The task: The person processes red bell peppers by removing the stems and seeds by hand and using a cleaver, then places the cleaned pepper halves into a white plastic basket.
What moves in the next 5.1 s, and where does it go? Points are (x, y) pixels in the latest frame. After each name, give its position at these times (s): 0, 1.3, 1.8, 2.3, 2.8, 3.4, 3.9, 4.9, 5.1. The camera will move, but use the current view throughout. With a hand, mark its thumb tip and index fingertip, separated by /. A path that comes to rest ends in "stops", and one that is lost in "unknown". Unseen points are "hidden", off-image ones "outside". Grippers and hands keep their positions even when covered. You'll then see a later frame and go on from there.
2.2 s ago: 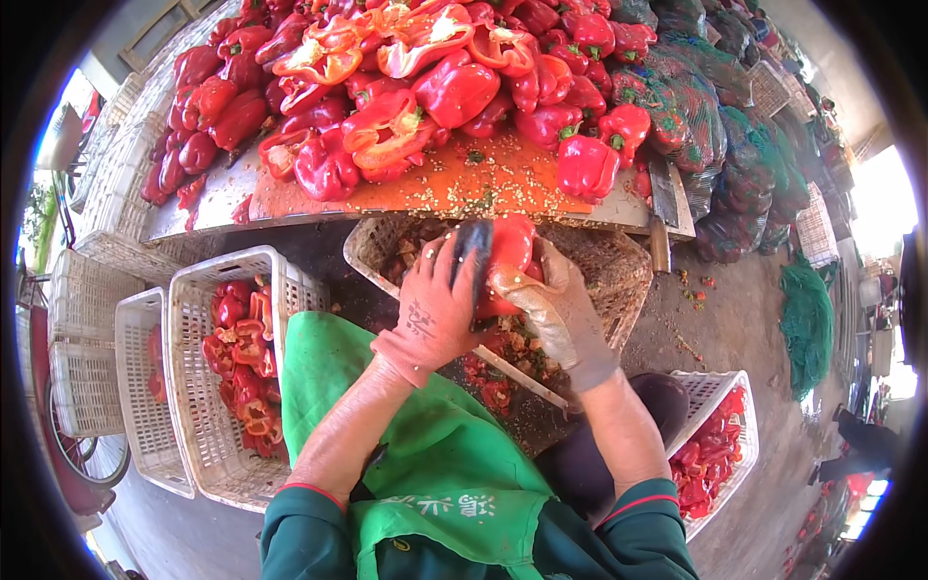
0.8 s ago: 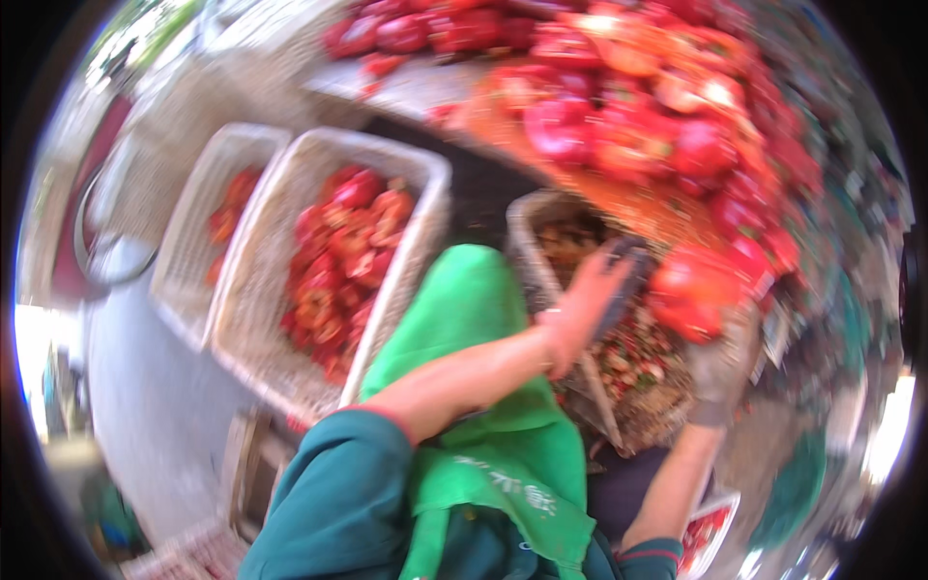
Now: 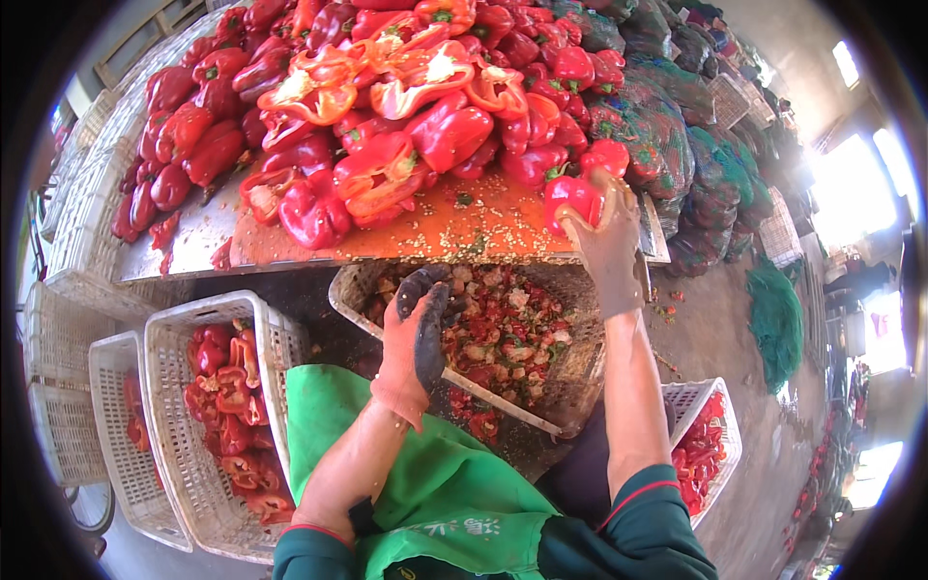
red bell pepper: (571, 203) (502, 275) (510, 243) (465, 269) (530, 211) (501, 219) (461, 281) (548, 225) (288, 291)
torn red bell pepper half: hidden (488, 330) (479, 325) (471, 351) (428, 328) hidden hidden hidden hidden
left hand: (436, 288)/(442, 274) (493, 334)/(473, 267) (474, 307)/(470, 280) (466, 293)/(467, 293) (397, 287)/(382, 268) (189, 395)/(169, 360) (452, 290)/(428, 257) (438, 299)/(417, 256) (452, 312)/(440, 278)
right hand: (568, 212)/(598, 169) (505, 277)/(500, 234) (513, 243)/(498, 228) (462, 280)/(472, 229) (535, 214)/(538, 182) (529, 218)/(493, 206) (435, 330)/(474, 246) (532, 233)/(555, 192) (364, 316)/(348, 190)

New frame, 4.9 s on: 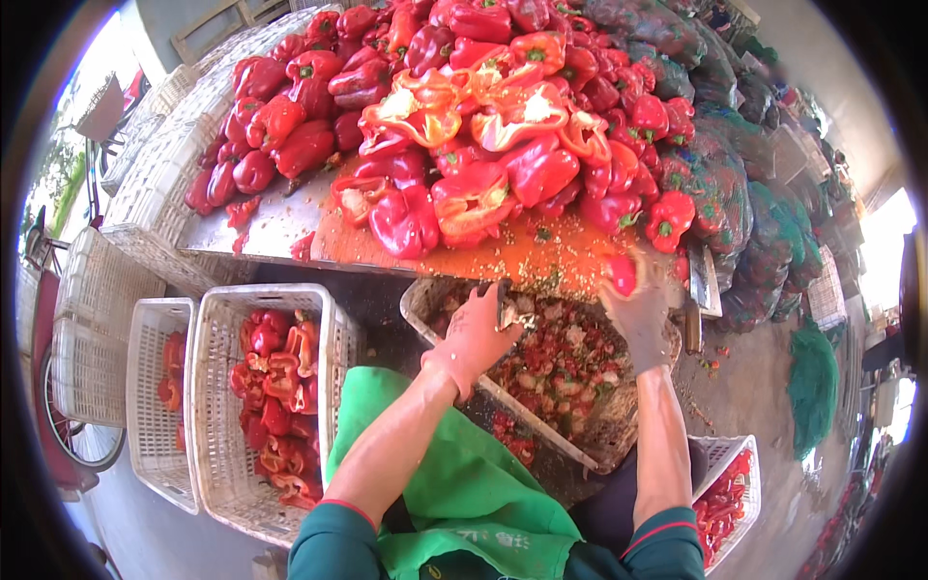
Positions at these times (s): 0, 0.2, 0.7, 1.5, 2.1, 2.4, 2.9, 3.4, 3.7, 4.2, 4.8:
red bell pepper: (622, 271) (400, 292) hidden hidden hidden hidden hidden hidden hidden hidden hidden
cut red bell pepper half: (519, 117) (519, 117) (516, 123) (479, 223) (477, 229) (481, 233) (487, 240) (540, 279) (513, 289) (192, 389) hidden
orange-red bell pepper half: (413, 113) (413, 113) (413, 113) (413, 113) (413, 113) (404, 162) (515, 89) (565, 245) (617, 256) (588, 298) (552, 310)
left hand: (511, 326)/(497, 282) (522, 339)/(514, 306) (520, 322)/(511, 276) (490, 243)/(489, 209) (500, 255)/(473, 214) (503, 261)/(485, 229) (500, 270)/(478, 221) (538, 295)/(530, 241) (506, 316)/(500, 251) (214, 404)/(189, 369) (497, 343)/(502, 274)
right hand: (606, 277)/(631, 241) (462, 327)/(464, 212) (538, 122)/(536, 100) (509, 256)/(516, 241) (563, 252)/(582, 211) (410, 191)/(403, 160) (527, 122)/(516, 106) (611, 264)/(607, 232) (624, 282)/(621, 260) (597, 319)/(597, 295) (544, 343)/(558, 326)

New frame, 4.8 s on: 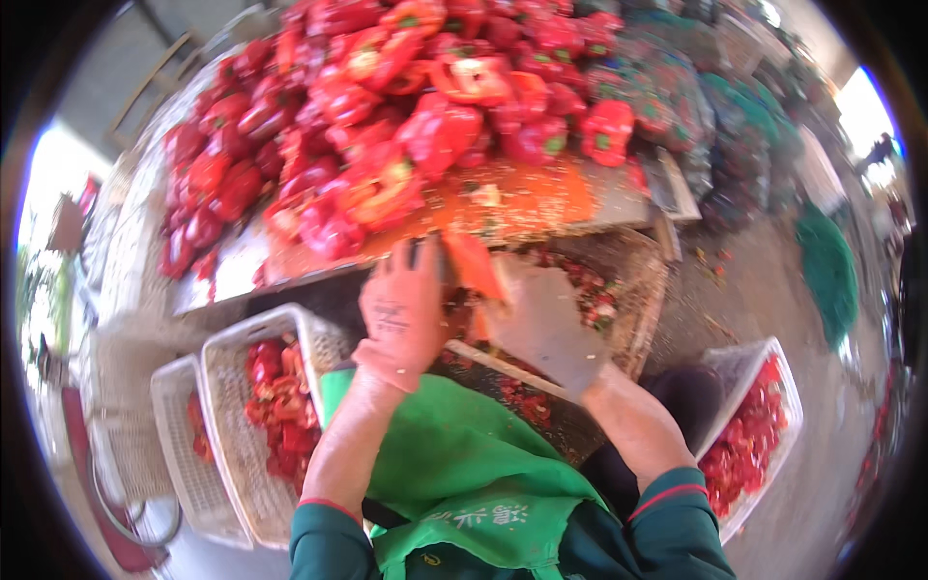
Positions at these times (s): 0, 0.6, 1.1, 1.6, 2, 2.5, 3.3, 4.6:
orange-red bell pepper half: (473, 264) (397, 285) (488, 228) (501, 216) (495, 248) (488, 249) (593, 174) hidden
left hand: (442, 313)/(419, 245) (428, 335)/(424, 302) (487, 310)/(486, 288) (483, 288)/(478, 238) (490, 291)/(485, 258) (493, 287)/(493, 259) (481, 283)/(467, 244) (497, 356)/(498, 326)
right hand: (479, 299)/(489, 277) (423, 333)/(439, 247) (484, 239)/(496, 223) (537, 213)/(512, 211) (472, 261)/(498, 222) (500, 226)/(492, 221) (582, 175)/(599, 151) (722, 389)/(727, 396)

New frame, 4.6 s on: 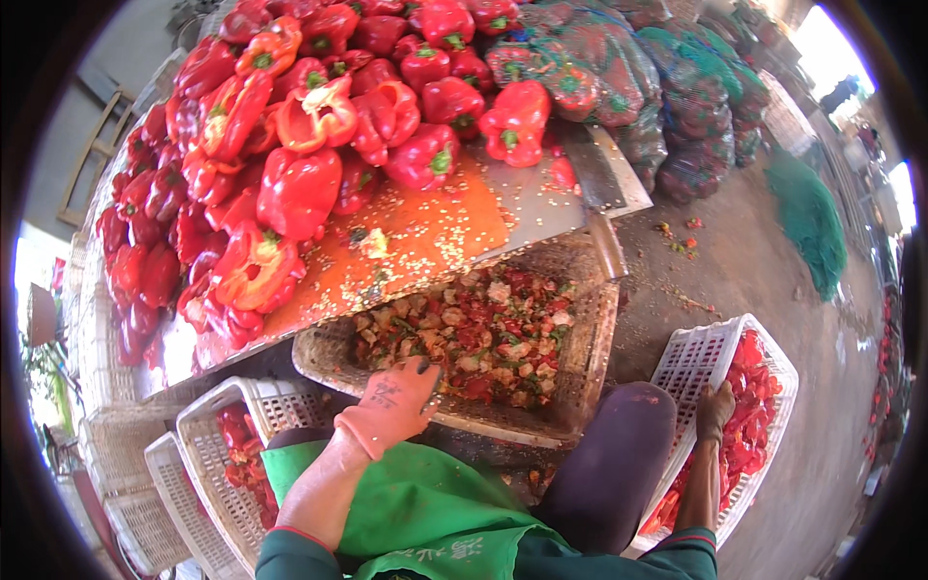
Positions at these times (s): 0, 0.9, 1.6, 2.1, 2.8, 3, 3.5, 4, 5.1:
lobed red bell pepper half: (316, 116) (322, 105) (406, 313) (399, 323) (467, 225) (495, 214) (679, 348) stops
large split red bell pepper: (257, 273) (257, 273) (257, 273) (257, 273) (257, 273) (257, 273) (257, 273) (256, 257) (332, 347)
white plastic basket of pepper halves: (718, 420) (657, 440) stops
left hand: (431, 407)/(429, 374) (384, 373)/(379, 332) (335, 310)/(369, 287) (363, 350)/(373, 312) (384, 345)/(366, 308) (371, 314)/(351, 282) (251, 305)/(210, 286) (263, 307)/(223, 277) (369, 397)/(305, 293)
right hand: (706, 383)/(714, 388) (324, 155)/(310, 139) (453, 268)/(433, 271) (438, 276)/(410, 278) (517, 200)/(509, 185) (540, 204)/(541, 190) (722, 355)/(738, 335) (277, 266)/(281, 202) (323, 383)/(311, 339)

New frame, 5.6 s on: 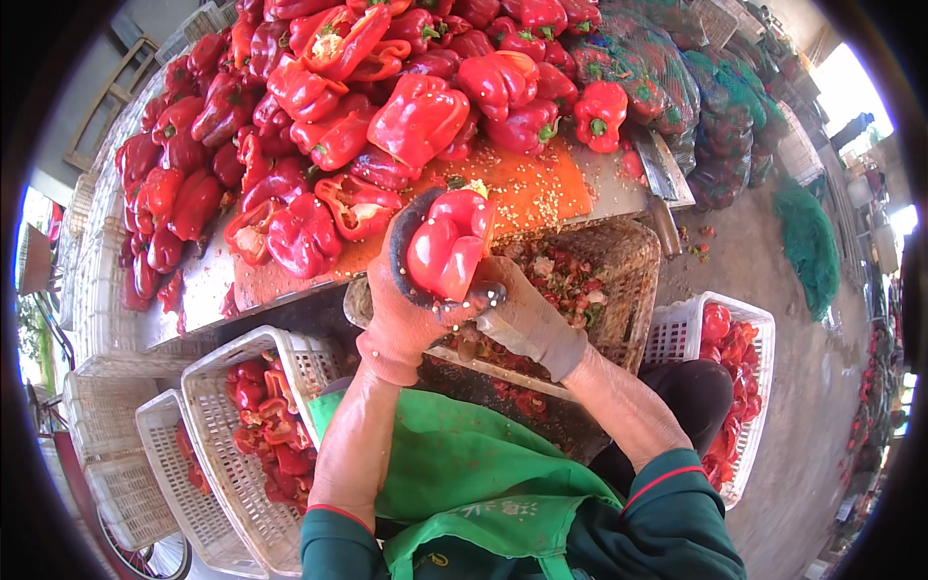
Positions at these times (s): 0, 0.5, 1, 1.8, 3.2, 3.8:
large split red bell pepper: (450, 244) (430, 221) (451, 247) (448, 231) hidden hidden
left hand: (499, 296)/(431, 202) (465, 261)/(402, 199) (481, 277)/(430, 202) (404, 232)/(452, 202) (423, 274)/(405, 254) (399, 282)/(385, 269)
right hand: (450, 301)/(439, 286) (445, 282)/(443, 303) (447, 275)/(437, 274) (473, 256)/(469, 235) (751, 369)/(761, 353) (389, 232)/(365, 198)

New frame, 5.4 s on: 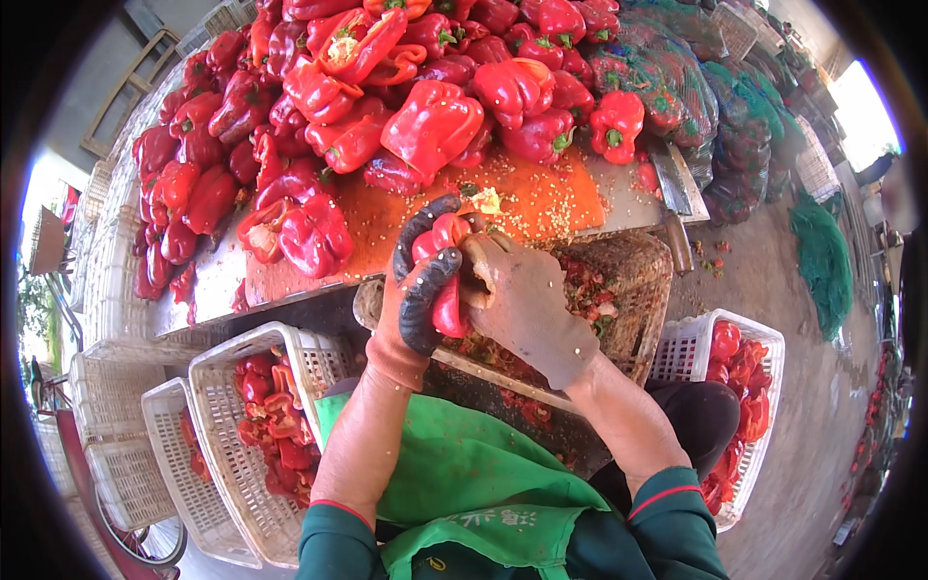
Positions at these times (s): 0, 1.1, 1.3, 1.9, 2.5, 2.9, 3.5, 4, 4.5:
small red bell pepper half: (445, 271) (588, 209) (758, 312) hidden hidden hidden hidden hidden hidden
dark red bell pepper: (315, 236) (315, 236) (316, 235) (365, 217) (436, 221) (450, 229) (439, 222) (450, 223) (449, 225)
left hand: (444, 253)/(454, 206) (423, 235)/(400, 205) (337, 265)/(276, 229) (365, 243)/(345, 219) (424, 254)/(409, 221) (408, 240)/(414, 212) (430, 238)/(413, 210) (445, 248)/(428, 218) (447, 252)/(432, 222)
right hand: (457, 275)/(467, 257) (624, 207)/(628, 176) (758, 319)/(772, 298) (569, 243)/(574, 203) (430, 242)/(452, 185) (455, 250)/(484, 165) (468, 241)/(487, 198) (466, 229)/(485, 189) (472, 234)/(491, 203)

